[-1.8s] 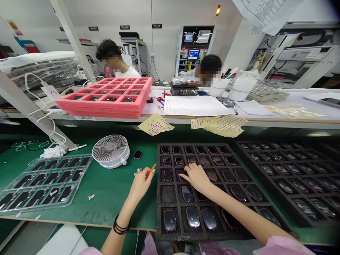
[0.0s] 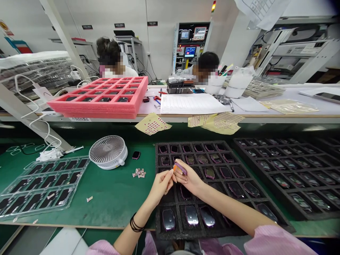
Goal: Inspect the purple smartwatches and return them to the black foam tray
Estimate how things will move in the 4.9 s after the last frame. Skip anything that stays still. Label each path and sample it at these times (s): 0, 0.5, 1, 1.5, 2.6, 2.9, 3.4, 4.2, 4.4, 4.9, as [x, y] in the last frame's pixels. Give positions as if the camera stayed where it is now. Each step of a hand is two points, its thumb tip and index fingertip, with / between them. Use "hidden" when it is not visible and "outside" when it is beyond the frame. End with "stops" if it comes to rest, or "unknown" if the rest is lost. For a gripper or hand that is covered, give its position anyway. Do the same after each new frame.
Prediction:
orange pry stick: [174, 169] [147, 168] [137, 169] [177, 172] [181, 166] [174, 166] [138, 171] [188, 176] stops
purple smartwatch: hidden hidden [196, 173] [190, 169] [187, 166] [186, 170] [196, 170] stops
purple smartwatch: [209, 173] [209, 173] [209, 173] [209, 173] [209, 173] [209, 173] [204, 172] [196, 172] stops
left hand: [174, 170]/[175, 181] [153, 168]/[151, 176] [141, 170]/[139, 173] [178, 173]/[178, 182] [182, 167]/[182, 178] [180, 168]/[177, 176] [141, 171]/[140, 178] [188, 178]/[189, 189] [190, 178]/[191, 191] [191, 177]/[190, 189]
right hand: [175, 161]/[178, 167] [179, 167]/[179, 167] [195, 167]/[199, 169] [189, 162]/[187, 161] [184, 158]/[186, 165] [187, 163]/[185, 162] [200, 166]/[201, 166] [194, 165]/[192, 165] [192, 163]/[192, 168] [191, 164]/[192, 170]

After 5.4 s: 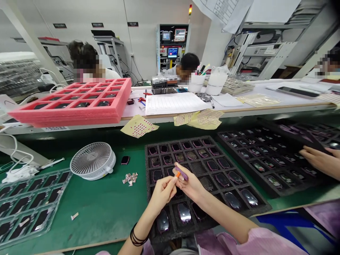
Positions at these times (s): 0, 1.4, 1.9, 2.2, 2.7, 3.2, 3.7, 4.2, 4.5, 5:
orange pry stick: [177, 175] [124, 180] [131, 177] [152, 172] [186, 172] [186, 174] [167, 170] [124, 181] [129, 178] [184, 177]
purple smartwatch: [182, 174] [198, 165] [198, 165] [198, 165] [198, 165] [198, 165] [198, 165] [198, 165] [198, 165] hidden
purple smartwatch: [211, 165] hidden hidden [212, 158] [191, 169] [189, 172] [192, 166] [211, 163] [211, 163] hidden
purple smartwatch: [223, 162] [223, 162] [223, 162] [223, 162] [223, 162] [223, 162] [223, 162] [213, 165] [206, 167] [190, 172]
left hand: [177, 177]/[179, 188] [128, 180]/[126, 186] [136, 174]/[133, 179] [153, 176]/[152, 175] [185, 175]/[186, 187] [186, 176]/[186, 188] [172, 174]/[167, 183] [128, 182]/[126, 189] [133, 176]/[131, 183] [183, 177]/[184, 188]
right hand: [176, 164]/[179, 172] [209, 159]/[212, 160] [207, 159]/[212, 160] [207, 157]/[207, 153] [187, 160]/[186, 164] [185, 162]/[185, 168] [194, 160]/[193, 159] [215, 157]/[216, 158] [218, 157]/[226, 161] [186, 163]/[186, 166]

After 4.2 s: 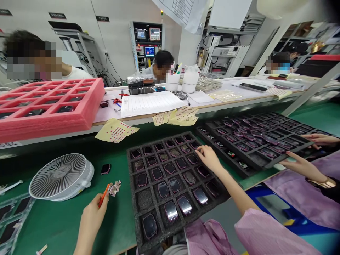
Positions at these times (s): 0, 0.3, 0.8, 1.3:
orange pry stick: [104, 195] [109, 191] [166, 178] [163, 177]
purple smartwatch: [190, 162] [183, 166] [171, 173] [165, 174]
left hand: [108, 195]/[107, 203] [114, 187]/[112, 195] [164, 179]/[167, 189] [162, 180]/[165, 192]
right hand: [196, 152]/[196, 153] [198, 152]/[205, 154] [166, 164]/[167, 167] [160, 166]/[164, 172]

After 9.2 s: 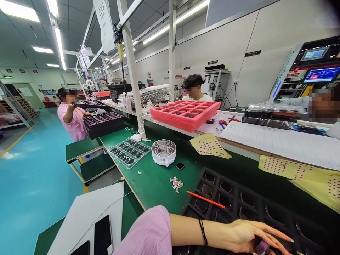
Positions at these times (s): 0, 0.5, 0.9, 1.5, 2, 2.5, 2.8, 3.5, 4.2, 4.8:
stack of purple smartwatches: hidden hidden hidden outside [249, 254] outside outside hidden hidden hidden
left hand: [275, 250]/[291, 242] [276, 253]/[291, 244] [261, 229]/[272, 212] [199, 214]/[211, 202] [204, 219]/[214, 205] outside outside [219, 252]/[236, 246] outside unknown

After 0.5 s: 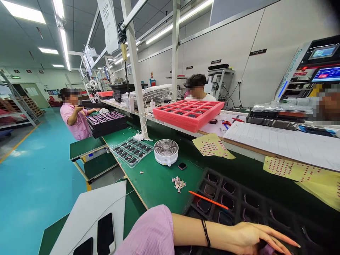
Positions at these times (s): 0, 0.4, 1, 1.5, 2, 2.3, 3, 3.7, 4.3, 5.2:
left hand: outside/[297, 248] [266, 231]/[278, 214] [202, 215]/[214, 203] [206, 219]/[218, 205] outside outside [222, 253]/[239, 248] unknown

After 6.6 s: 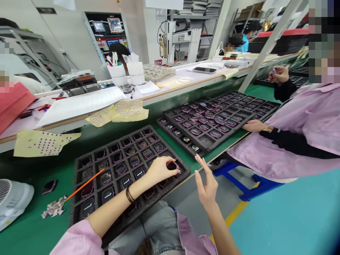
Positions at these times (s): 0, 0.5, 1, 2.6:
stack of purple smartwatches: [173, 167] [174, 169] [165, 181] [142, 188]
left hand: [180, 170]/[177, 164] [176, 174]/[174, 167] [165, 187]/[164, 180] [145, 195]/[147, 172]
right hand: [196, 173]/[198, 159] [197, 176]/[193, 168] [190, 178]/[184, 172] [136, 193]/[137, 188]

